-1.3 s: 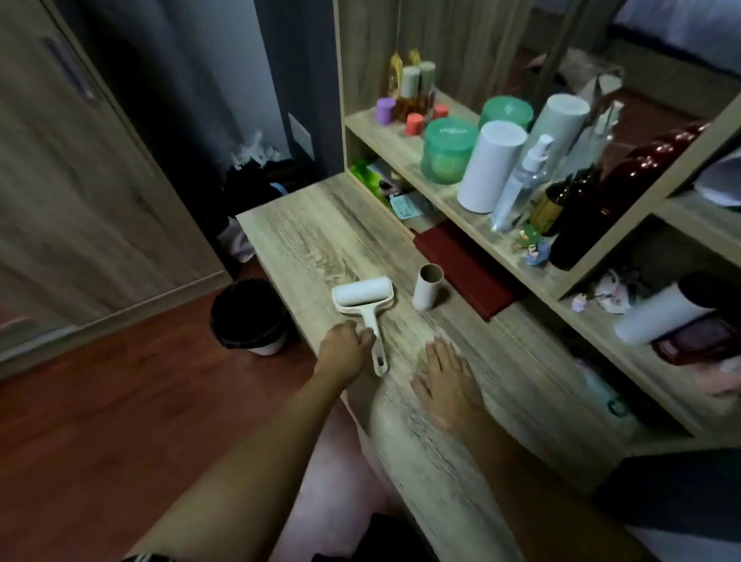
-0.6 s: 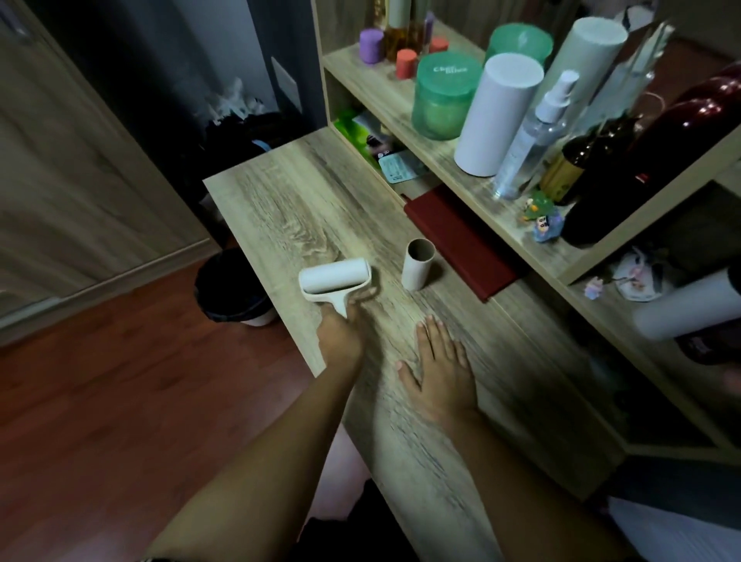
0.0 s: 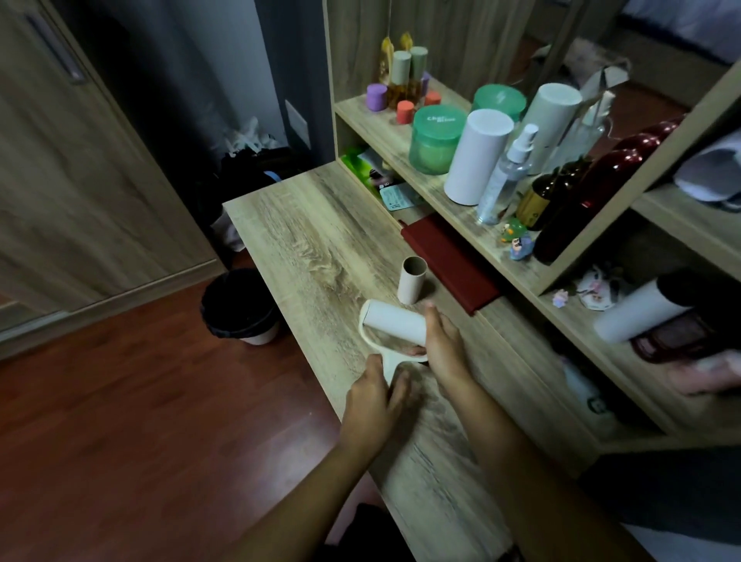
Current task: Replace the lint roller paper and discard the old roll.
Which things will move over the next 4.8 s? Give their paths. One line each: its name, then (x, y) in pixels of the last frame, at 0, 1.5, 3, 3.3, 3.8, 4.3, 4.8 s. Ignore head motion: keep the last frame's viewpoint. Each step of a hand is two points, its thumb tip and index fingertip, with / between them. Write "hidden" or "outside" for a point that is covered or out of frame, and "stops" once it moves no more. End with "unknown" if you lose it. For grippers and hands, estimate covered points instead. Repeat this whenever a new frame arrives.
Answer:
white lint roller handle: (390, 363) (439, 389) (433, 374) (436, 376) (454, 386) (436, 406) (440, 407)
white lint paper roll: (395, 322) (430, 336) (397, 326) (395, 327) (374, 317) (384, 316) (393, 325)
round white end cap: hidden hidden (430, 301) (427, 304) (400, 296) (411, 297) (421, 309)
left hand: (408, 370)/(389, 365) (425, 333)/(397, 302) (367, 329)/(365, 313) (360, 329)/(365, 319) (338, 318)/(348, 313) (348, 314)/(356, 309) (360, 320)/(367, 315)
right hand: (432, 305)/(417, 311) (461, 311)/(445, 318) (444, 298)/(423, 284) (441, 301)/(421, 288) (462, 314)/(446, 305) (450, 347)/(449, 351) (448, 312)/(437, 300)

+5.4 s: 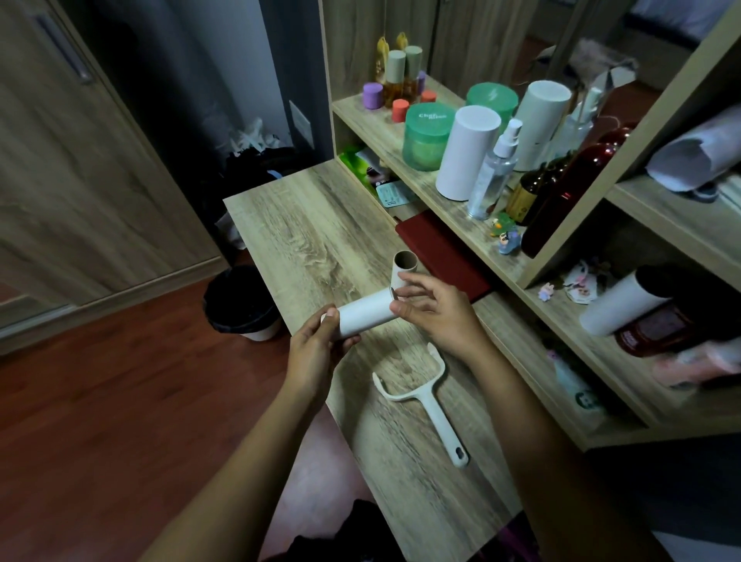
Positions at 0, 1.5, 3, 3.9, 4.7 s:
white lint paper roll: (365, 313) (361, 318) (371, 315) (422, 300) (373, 238)
round white end cap: (395, 301) (390, 311) (392, 331) stops
round white end cap: hidden hidden (333, 313) (355, 327) (360, 342)
left hand: (336, 310)/(341, 305) (327, 309)/(338, 307) (360, 308)/(344, 287) (369, 329)/(361, 305) (312, 293)/(299, 259)
right hand: (392, 307)/(392, 279) (380, 334)/(388, 301) (407, 288)/(388, 286) (450, 282)/(436, 280) (393, 211)/(379, 208)

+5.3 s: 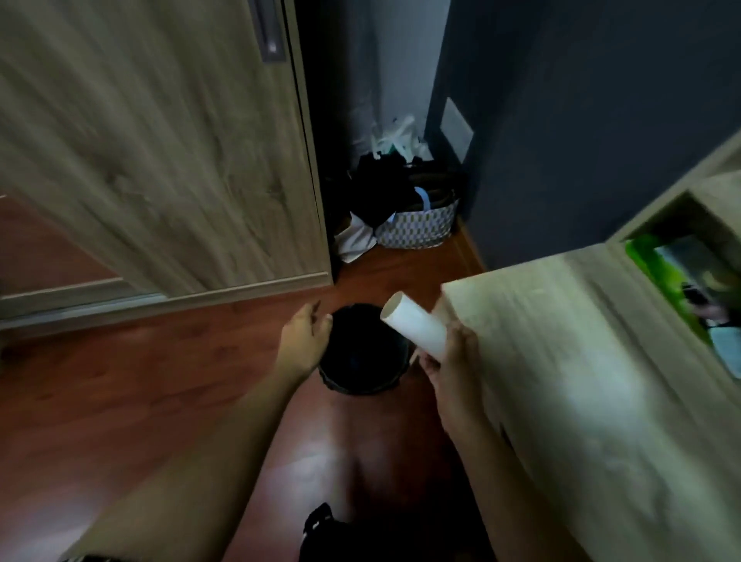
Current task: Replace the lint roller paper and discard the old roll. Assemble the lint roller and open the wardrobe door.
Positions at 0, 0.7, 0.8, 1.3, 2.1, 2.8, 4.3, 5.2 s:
white lint paper roll: (417, 326) (372, 362) (372, 360) (354, 364) stops
left hand: (328, 315)/(317, 302) (329, 333)/(317, 330) (323, 333)/(318, 334) (327, 329)/(316, 327) (354, 297)/(344, 295) outside outside outside
right hand: (450, 322)/(440, 322) (370, 352)/(372, 355) (369, 351)/(372, 354) (365, 339)/(371, 341) (413, 308)/(427, 293) outside outside outside

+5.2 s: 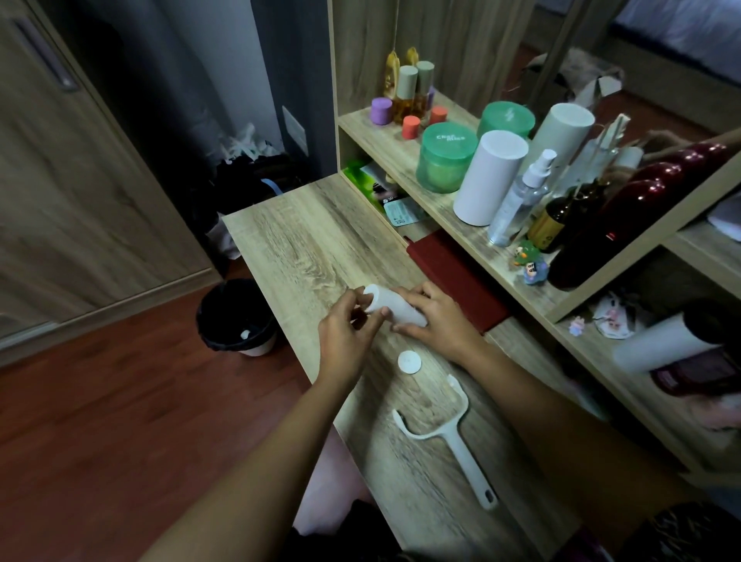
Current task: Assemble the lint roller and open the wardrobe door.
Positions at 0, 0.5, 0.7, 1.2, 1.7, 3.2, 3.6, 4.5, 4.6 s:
white lint roller handle: (449, 432) (449, 432) (449, 432) (449, 432) (449, 432) (440, 421) (419, 363) (430, 360) (427, 363)
white lint paper roll: (395, 306) (374, 303) (369, 305) (359, 320) (368, 320) (364, 323) (349, 337) (375, 345) (378, 346)
round white end cap: (409, 362) (409, 359) (406, 350) (396, 320) (403, 323) (389, 324) (361, 355) (383, 382) (385, 383)
round white end cap: (370, 297) (352, 297) (344, 298) (324, 321) (332, 318) (335, 320) (333, 315) (369, 310) (372, 309)
left hand: (386, 309)/(373, 301) (364, 306)/(352, 297) (354, 305)/(344, 299) (329, 320)/(325, 322) (338, 315)/(334, 319) (349, 309)/(348, 312) (337, 318)/(337, 318) (370, 325)/(373, 311) (372, 325)/(376, 309)
right hand: (392, 327)/(393, 286) (403, 372)/(398, 342) (401, 353)/(400, 330) (395, 338)/(397, 304) (399, 334)/(403, 309) (442, 370)/(447, 379) (416, 316)/(397, 322) (412, 295)/(402, 291) (411, 297)/(401, 293)

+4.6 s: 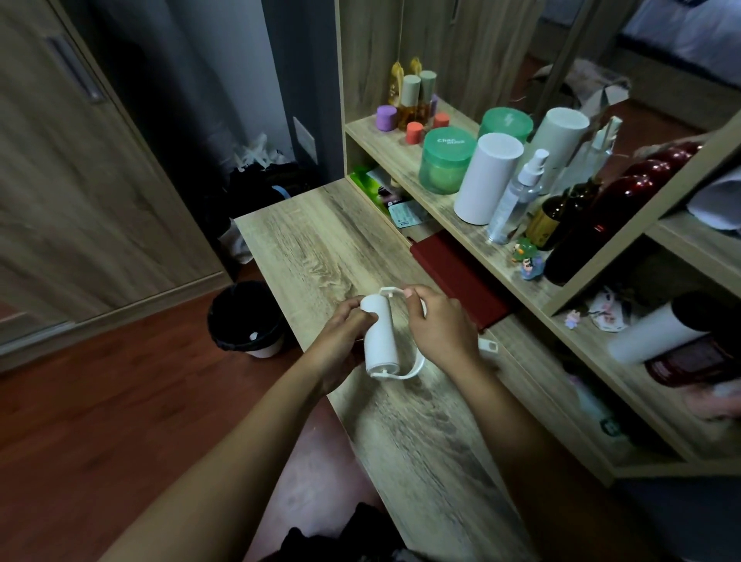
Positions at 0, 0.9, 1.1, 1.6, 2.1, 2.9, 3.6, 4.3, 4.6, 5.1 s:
white lint roller handle: (425, 350) (405, 339) (404, 341) (391, 325) (386, 338) (392, 315) (89, 184) (42, 53) (69, 29) (54, 21)
white lint paper roll: (379, 335) (365, 319) (366, 318) (356, 299) (364, 305) (380, 278) (124, 168) (80, 55) (104, 37) (90, 30)
wooden sliding wardrobe door: (75, 185) (75, 185) (75, 185) (75, 185) (75, 185) (75, 185) (75, 185) (75, 185) outside outside
left hand: (373, 316)/(377, 301) (386, 330)/(364, 289) (389, 334)/(369, 292) (375, 320)/(347, 287) (376, 324)/(361, 284) (338, 273)/(337, 255) (4, 173)/(27, 169) (47, 97)/(42, 86) (61, 83)/(65, 58) (39, 73)/(56, 60)
right hand: (410, 289)/(402, 286) (393, 279)/(387, 294) (393, 281)/(387, 294) (394, 298)/(382, 290) (387, 318)/(376, 330) (409, 295)/(382, 333) (110, 197)/(140, 209) (70, 83)/(93, 91) (96, 65)/(111, 70) (81, 59)/(94, 61)

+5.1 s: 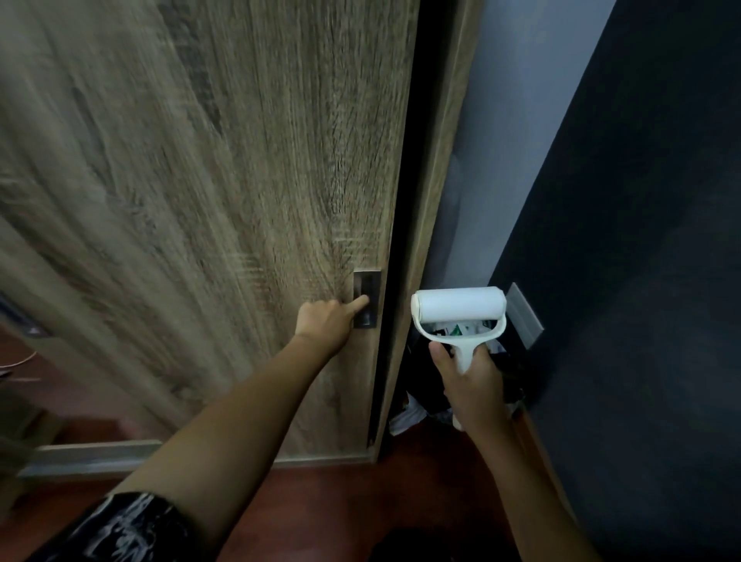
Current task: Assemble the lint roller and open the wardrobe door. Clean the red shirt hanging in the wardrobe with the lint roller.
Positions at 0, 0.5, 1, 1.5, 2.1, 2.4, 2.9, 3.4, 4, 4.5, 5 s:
white lint roller handle: (463, 348) (350, 325) (226, 293) (223, 286) (216, 260) (245, 237) (274, 198) (78, 141) (8, 217) (0, 205) outside
white lint paper roll: (460, 305) (343, 283) (220, 253) (220, 246) (210, 217) (242, 193) (268, 163) (33, 93) outside outside outside
wooden sliding wardrobe door: (226, 232) outside outside outside outside outside stops
red polo shirt: hidden hidden (142, 139) (142, 139) (142, 139) (142, 139) (118, 148) (67, 165) (38, 127) (24, 116) (44, 117)
left hand: (342, 307)/(365, 286) (217, 314)/(240, 287) (94, 331)/(112, 294) (32, 325)/(51, 297) (3, 305)/(7, 300) (66, 204)/(85, 201) (84, 178)/(85, 192) outside outside stops
right hand: (430, 344)/(444, 347) (319, 324)/(335, 321) (194, 292)/(212, 297) (192, 279)/(213, 289) (182, 253)/(206, 261) (216, 226)/(242, 234) (259, 207)/(270, 205) (67, 149)/(57, 166) outside outside outside

